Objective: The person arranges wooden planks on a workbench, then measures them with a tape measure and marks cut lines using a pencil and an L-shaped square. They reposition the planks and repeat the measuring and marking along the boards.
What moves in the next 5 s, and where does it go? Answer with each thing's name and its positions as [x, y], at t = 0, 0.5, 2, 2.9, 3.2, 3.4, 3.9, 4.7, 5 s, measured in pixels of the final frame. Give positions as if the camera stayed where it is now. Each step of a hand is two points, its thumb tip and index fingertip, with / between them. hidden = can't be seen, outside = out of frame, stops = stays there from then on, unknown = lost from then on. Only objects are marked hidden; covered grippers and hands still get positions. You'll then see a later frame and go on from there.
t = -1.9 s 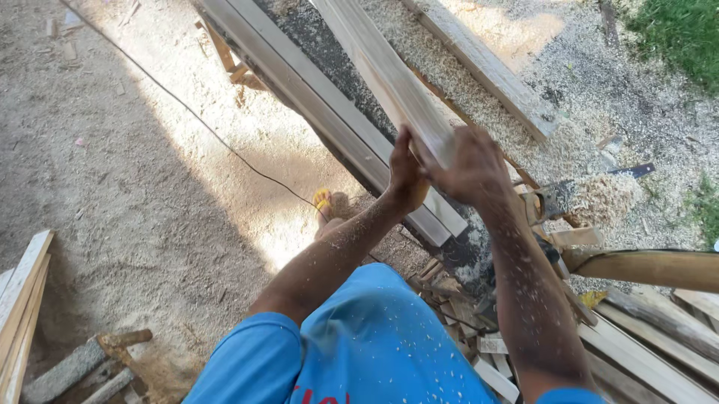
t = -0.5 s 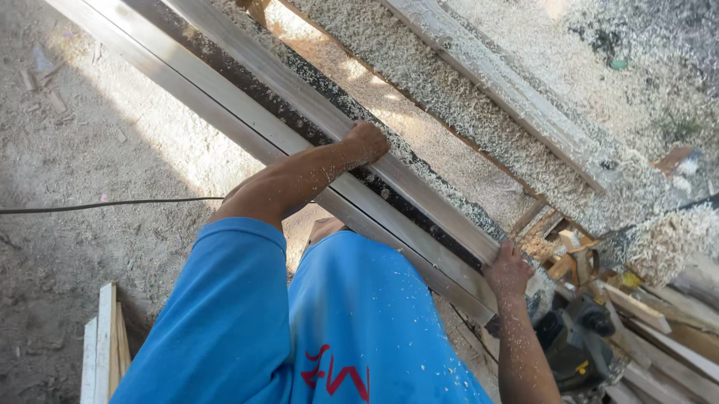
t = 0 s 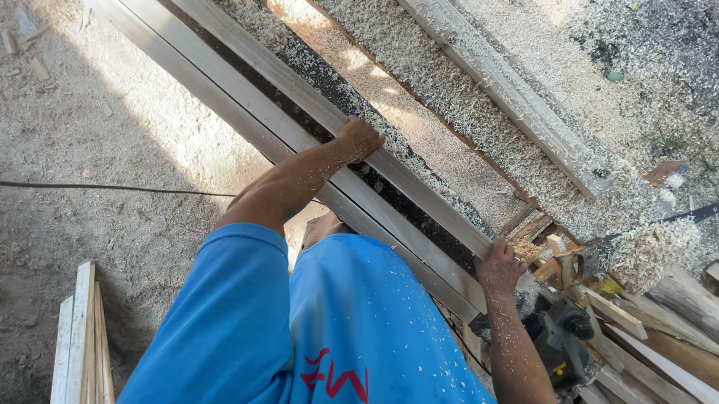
smooth pinkish-brown wooden plank: [315, 107] [332, 116] [368, 103] [370, 200] stops
pale knotty wooden plank: [477, 65] [477, 65] [477, 65] [505, 69] [518, 96] [451, 107] [397, 124] [433, 96] [468, 128]
left hand: [371, 152]/[369, 140] [370, 159]/[367, 152] [397, 186]/[405, 141] [473, 218]/[459, 185] [511, 203]/[513, 191] [482, 194]/[502, 180] [379, 239]/[427, 195] [427, 191]/[437, 159] [458, 183]/[460, 163]
right hand: [473, 257]/[498, 237] [465, 262]/[489, 241] [539, 187]/[589, 149] [641, 176]/[647, 171] [623, 196]/[644, 184] [499, 221]/[551, 213] [413, 308]/[475, 225] [476, 254]/[505, 204] [562, 258]/[532, 222]

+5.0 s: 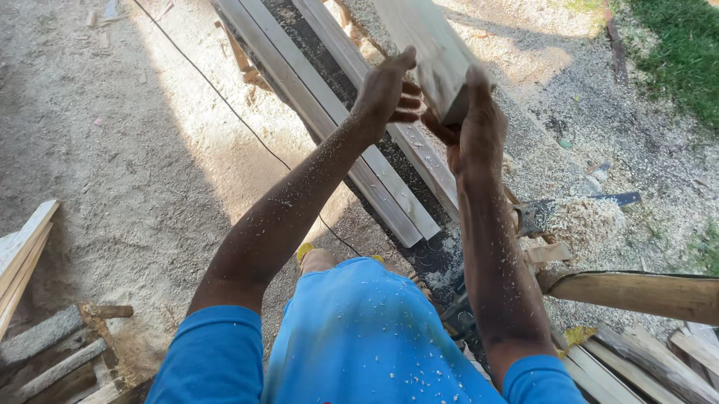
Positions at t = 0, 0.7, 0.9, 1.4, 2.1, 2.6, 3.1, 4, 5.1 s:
smooth pinkish-brown wooden plank: [354, 65] [354, 65] [354, 65] [354, 65] [354, 65] [354, 65] [340, 68] [323, 52] [387, 99]
pale knotty wooden plank: [421, 34] [403, 77] [402, 74] [375, 59] [323, 60] [299, 75] [305, 67] stops
left hand: [407, 49]/[415, 69] [400, 46]/[404, 69] [419, 83]/[411, 98] [390, 34]/[355, 56] [337, 65]/[305, 67] [323, 80]/[282, 86] [345, 68]/[335, 43] [341, 96]/[350, 75] [406, 250]/[419, 243]
right hand: [470, 77]/[460, 93] [462, 225]/[494, 198] [450, 229]/[499, 207] [404, 193]/[427, 172] [397, 221]/[411, 192] [402, 217]/[412, 188] [405, 190]/[416, 171] [398, 174]/[406, 161] [404, 209]/[426, 215]

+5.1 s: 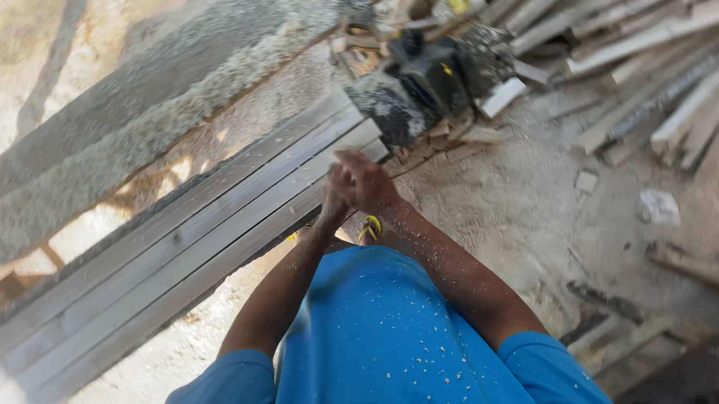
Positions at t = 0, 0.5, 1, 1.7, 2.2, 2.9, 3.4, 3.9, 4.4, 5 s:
left hand: [367, 170]/[357, 154] [536, 268]/[554, 254] [533, 252]/[526, 246] outside outside outside outside outside outside outside
right hand: [329, 176]/[334, 150] [486, 165]/[480, 163] [530, 250]/[533, 249] [571, 403]/[563, 403] outside outside outside outside outside outside

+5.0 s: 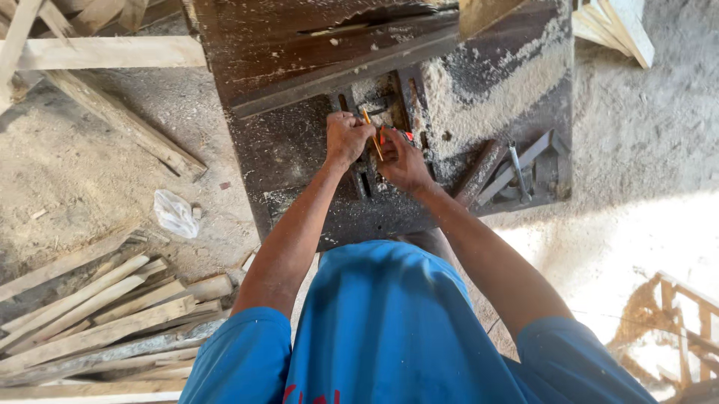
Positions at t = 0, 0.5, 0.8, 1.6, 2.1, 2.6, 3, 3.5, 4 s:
black, orange and teal tape measure: [395, 139] [392, 146] [407, 149] [567, 218] [657, 340] outside outside outside outside
yellow pencil: [372, 134] [398, 127] [420, 119] [600, 231] [680, 376] outside outside outside outside
black-handled L-shaped square: hidden hidden hidden hidden hidden [693, 389] outside outside outside
left hand: [381, 123]/[373, 128] [385, 106]/[390, 78] [383, 123]/[381, 83] [552, 180]/[558, 153] [657, 330]/[638, 330] [713, 396]/[708, 401] outside outside outside
right hand: [376, 158]/[378, 137] [382, 162]/[404, 113] [393, 154]/[410, 126] [564, 220]/[559, 213] [657, 344]/[655, 340] [705, 397]/[683, 379] outside outside outside

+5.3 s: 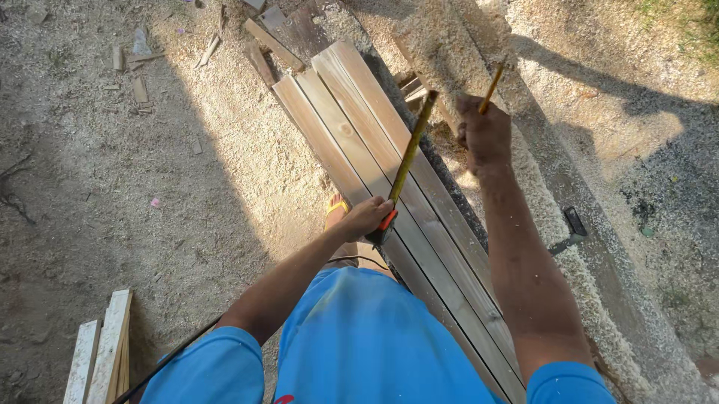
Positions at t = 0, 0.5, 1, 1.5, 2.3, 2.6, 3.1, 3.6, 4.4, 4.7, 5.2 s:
black, orange and teal tape measure: [381, 226] [384, 172] [397, 177] [402, 205] [391, 204] [392, 206] [397, 206] [408, 226] [403, 226] [404, 226] [420, 239]
yellow pencil: [492, 88] [427, 134] [426, 128] [418, 137] [406, 136] [407, 134] [417, 144] [429, 178] [423, 176] [422, 174] [454, 194]
left hand: [396, 195]/[393, 208] [379, 144]/[391, 156] [387, 141]/[407, 158] [403, 163]/[422, 182] [407, 176]/[423, 191] [407, 178]/[423, 192] [407, 174]/[424, 192] [420, 191]/[437, 215] [417, 198]/[431, 216] [416, 199]/[430, 216] [427, 204]/[444, 228]
right hand: [459, 93]/[454, 100] [421, 106]/[401, 121] [395, 116]/[396, 119] [389, 126]/[393, 128] [382, 124]/[386, 127] [381, 120]/[386, 121] [391, 135]/[396, 135] [401, 174]/[405, 176] [398, 170]/[403, 169] [398, 171]/[402, 169] [431, 186]/[435, 187]

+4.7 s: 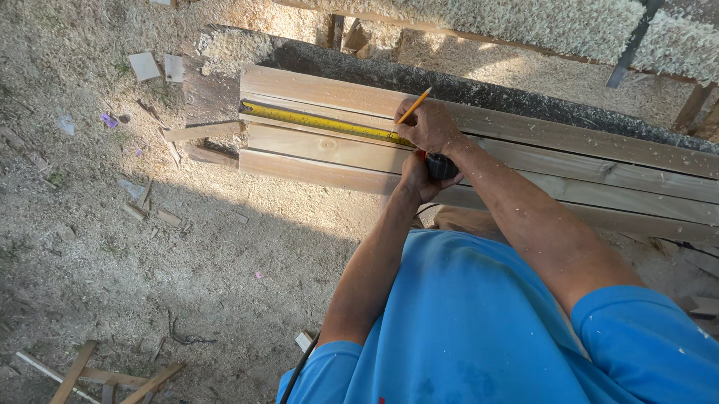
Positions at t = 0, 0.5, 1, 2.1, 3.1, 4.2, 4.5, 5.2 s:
black, orange and teal tape measure: [439, 165] [464, 161] [483, 175] [484, 178] [513, 182] [513, 178] [561, 181] outside
yellow pencil: [413, 107] [463, 99] [463, 118] [457, 122] [513, 130] [535, 118] [621, 131] outside
left hand: [429, 131]/[456, 132] [444, 124]/[479, 130] [479, 140]/[504, 143] [477, 141]/[505, 145] [507, 143]/[537, 155] [497, 141]/[530, 155] [541, 149]/[574, 159] [706, 184]/outside
right hand: [390, 126]/[392, 119] [433, 116]/[438, 110] [436, 135]/[440, 128] [432, 136]/[436, 131] [482, 146]/[484, 136] [505, 129]/[506, 125] [590, 136]/[594, 132] outside

